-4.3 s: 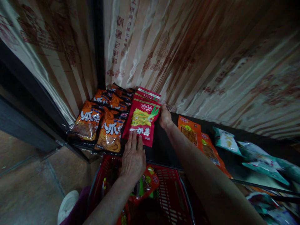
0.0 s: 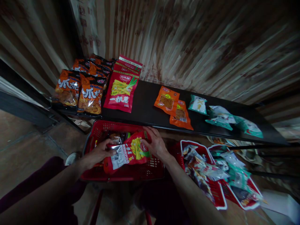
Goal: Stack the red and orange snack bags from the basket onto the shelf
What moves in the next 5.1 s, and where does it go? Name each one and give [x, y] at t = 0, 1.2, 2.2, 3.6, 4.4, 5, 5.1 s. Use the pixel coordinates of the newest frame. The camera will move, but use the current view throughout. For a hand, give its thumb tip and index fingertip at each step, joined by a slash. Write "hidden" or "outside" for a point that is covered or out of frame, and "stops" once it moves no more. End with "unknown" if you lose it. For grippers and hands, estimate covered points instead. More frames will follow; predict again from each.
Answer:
red snack bag with yellow sticks pictured: [127, 153] [140, 134] [136, 135] [129, 122] [142, 116] [144, 106] [150, 107]
left hand: [117, 152]/[114, 147] [126, 135]/[125, 138] [127, 141]/[128, 144] [131, 144]/[132, 139] [135, 138]/[135, 130] [133, 139]/[133, 124] [134, 141]/[138, 126]
right hand: [141, 140]/[142, 128] [146, 137]/[144, 131] [150, 135]/[142, 137] [147, 135]/[144, 135] [158, 132]/[153, 131] [152, 140]/[154, 127] [150, 146]/[155, 125]

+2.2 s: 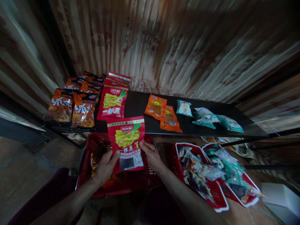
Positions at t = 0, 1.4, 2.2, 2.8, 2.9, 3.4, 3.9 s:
red snack bag with yellow sticks pictured: [128, 144] [121, 132] [132, 125] [132, 116] [138, 117] [151, 122] [134, 134]
left hand: [120, 151]/[121, 153] [123, 154]/[125, 148] [127, 147]/[127, 139] [124, 148]/[123, 134] [125, 150]/[127, 136] [134, 162]/[143, 153] [115, 143]/[117, 140]
right hand: [140, 142]/[134, 145] [138, 143]/[136, 143] [148, 139]/[144, 138] [142, 147]/[143, 135] [140, 154]/[144, 133] [146, 142]/[141, 135] [142, 148]/[136, 147]

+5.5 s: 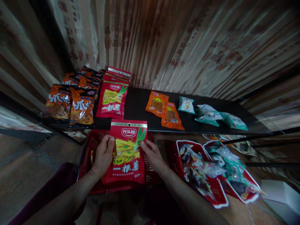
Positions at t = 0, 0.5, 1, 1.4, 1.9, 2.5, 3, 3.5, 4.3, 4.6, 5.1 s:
red snack bag with yellow sticks pictured: [126, 153] [131, 153] [131, 155] [134, 152] [138, 148] [135, 146] [122, 131] [127, 123] [124, 122] [125, 122] [126, 123]
left hand: [114, 137]/[115, 142] [117, 140]/[118, 145] [117, 139]/[118, 145] [122, 141]/[124, 142] [127, 146]/[130, 144] [120, 140]/[121, 149] [109, 132]/[112, 139] [117, 138]/[119, 140] [114, 134]/[116, 139] [116, 136]/[118, 140] [116, 135]/[118, 138]
right hand: [140, 142]/[135, 140] [143, 139]/[137, 137] [142, 138]/[137, 138] [144, 136]/[139, 137] [147, 133]/[143, 133] [146, 131]/[141, 132] [136, 149]/[133, 144] [140, 139]/[139, 137] [135, 146]/[136, 141] [130, 147]/[132, 146] [130, 148]/[131, 147]

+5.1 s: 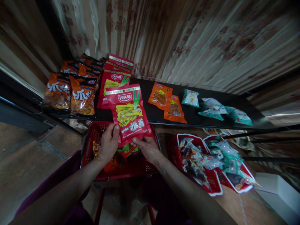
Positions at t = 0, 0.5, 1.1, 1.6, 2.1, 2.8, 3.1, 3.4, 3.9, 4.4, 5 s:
red snack bag with yellow sticks pictured: [128, 114] [127, 112] [125, 111] [124, 111] [126, 111] [126, 109] [126, 109] [126, 109] [129, 110] [139, 107] [127, 100]
left hand: [118, 126]/[120, 130] [124, 127]/[125, 125] [123, 126]/[122, 128] [120, 126]/[121, 127] [119, 125]/[120, 127] [117, 123]/[118, 127] [117, 123]/[118, 127] [116, 123]/[118, 128] [119, 123]/[120, 128] [122, 131]/[120, 121] [147, 131]/[134, 110]
right hand: [133, 139]/[134, 139] [135, 136]/[135, 138] [144, 131]/[143, 133] [145, 130]/[144, 132] [145, 131]/[142, 131] [141, 135]/[140, 131] [142, 133]/[141, 132] [143, 133]/[142, 132] [146, 133]/[146, 131] [154, 132]/[152, 130] [147, 144]/[148, 131]

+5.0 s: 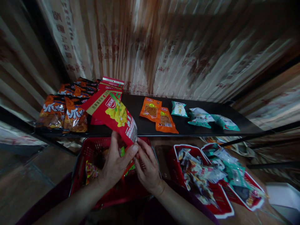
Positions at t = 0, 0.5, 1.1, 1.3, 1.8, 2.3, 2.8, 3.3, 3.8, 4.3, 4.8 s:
red snack bag with yellow sticks pictured: [115, 116] [114, 127] [122, 131] [122, 132] [121, 138] [127, 150] [128, 149] [128, 145] [132, 141] [130, 139] [134, 136]
left hand: [133, 143]/[122, 125] [111, 137]/[113, 132] [115, 137]/[116, 136] [118, 134]/[118, 132] [117, 134]/[118, 132] [122, 142]/[124, 141] [121, 138]/[124, 139] [120, 135]/[123, 137] [125, 145]/[128, 143] [122, 139]/[125, 139] [125, 143]/[128, 142]
right hand: [136, 158]/[135, 144] [136, 148]/[138, 135] [135, 148]/[133, 141] [137, 148]/[135, 141] [137, 148]/[133, 144] [141, 135]/[139, 134] [143, 135]/[141, 132] [140, 139]/[139, 135] [145, 134]/[144, 132] [145, 136]/[145, 134] [146, 134]/[149, 133]

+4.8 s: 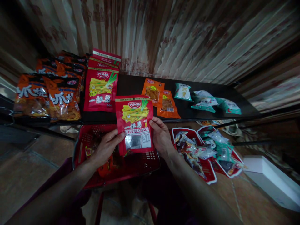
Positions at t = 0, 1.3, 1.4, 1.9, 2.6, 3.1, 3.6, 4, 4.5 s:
red snack bag with yellow sticks pictured: [135, 124] [126, 112] [131, 112] [144, 107] [132, 108] [139, 106] [123, 96] [114, 93] [120, 100]
left hand: [125, 133]/[128, 130] [125, 134]/[128, 122] [125, 138]/[130, 123] [127, 140]/[131, 128] [118, 127]/[119, 127] [121, 127]/[121, 124] [108, 119]/[108, 118] [100, 117]/[101, 120] [108, 120]/[109, 122]
right hand: [149, 121]/[151, 120] [132, 144]/[137, 120] [129, 156]/[140, 120] [143, 133]/[140, 125] [139, 130]/[136, 126] [137, 132]/[136, 126] [130, 123]/[128, 120] [125, 119]/[126, 119] [128, 125]/[130, 117]

